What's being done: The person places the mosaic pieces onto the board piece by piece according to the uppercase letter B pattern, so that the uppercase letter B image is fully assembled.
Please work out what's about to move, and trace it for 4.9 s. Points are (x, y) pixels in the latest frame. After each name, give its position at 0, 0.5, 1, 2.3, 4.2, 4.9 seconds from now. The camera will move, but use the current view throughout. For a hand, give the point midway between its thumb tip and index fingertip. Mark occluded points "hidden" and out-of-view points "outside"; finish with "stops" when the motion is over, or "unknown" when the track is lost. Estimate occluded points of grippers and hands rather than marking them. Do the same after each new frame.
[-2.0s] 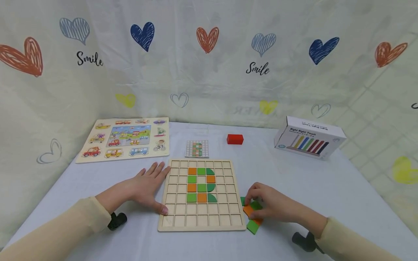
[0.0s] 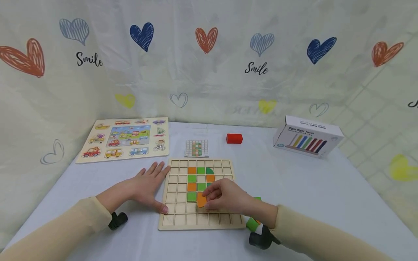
orange square tile: (202, 202) (192, 208) stops
light green square tile: (257, 199) (257, 199) (257, 199) hidden (255, 197) (207, 209)
right hand: (208, 204) (199, 212) (198, 212) (222, 195) (261, 201) (215, 213)

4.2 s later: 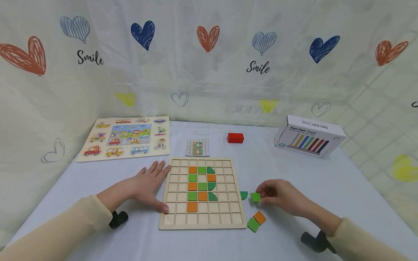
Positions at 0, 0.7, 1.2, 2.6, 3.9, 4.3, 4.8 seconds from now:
light green square tile: (256, 197) (208, 209) (194, 218) stops
orange square tile: (260, 217) (260, 217) (260, 217) (260, 217) (260, 217) (258, 216) (242, 205)
right hand: (262, 201) (216, 213) (201, 224) (197, 221) (263, 213) (263, 218) (247, 208)

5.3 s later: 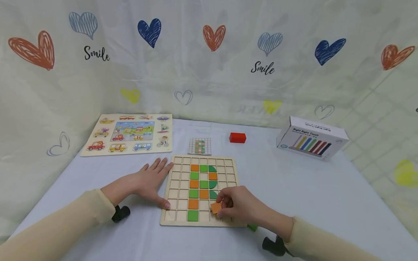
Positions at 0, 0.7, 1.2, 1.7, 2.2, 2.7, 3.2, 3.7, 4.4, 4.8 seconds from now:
orange square tile: (216, 208) (205, 216) stops
light green square tile: (252, 227) (252, 227) (252, 227) (252, 227) (252, 227) (252, 227) (252, 227) (252, 227) (251, 218) (234, 205)
right hand: (222, 212) (212, 221) (211, 221) (211, 219) (216, 214) (248, 197) (255, 202) (256, 225) (256, 221) (240, 208)

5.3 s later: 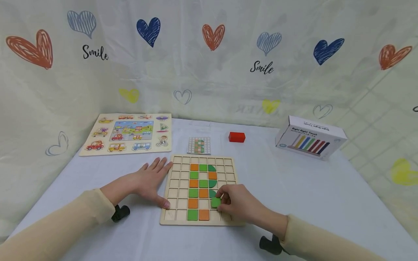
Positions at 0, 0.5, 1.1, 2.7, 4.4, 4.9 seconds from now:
dark green quarter-circle tile: (245, 193) (245, 193) (245, 193) (245, 193) (221, 206) (215, 214)
right hand: (222, 207) (221, 207) (219, 207) (251, 189) (228, 206) (222, 214)

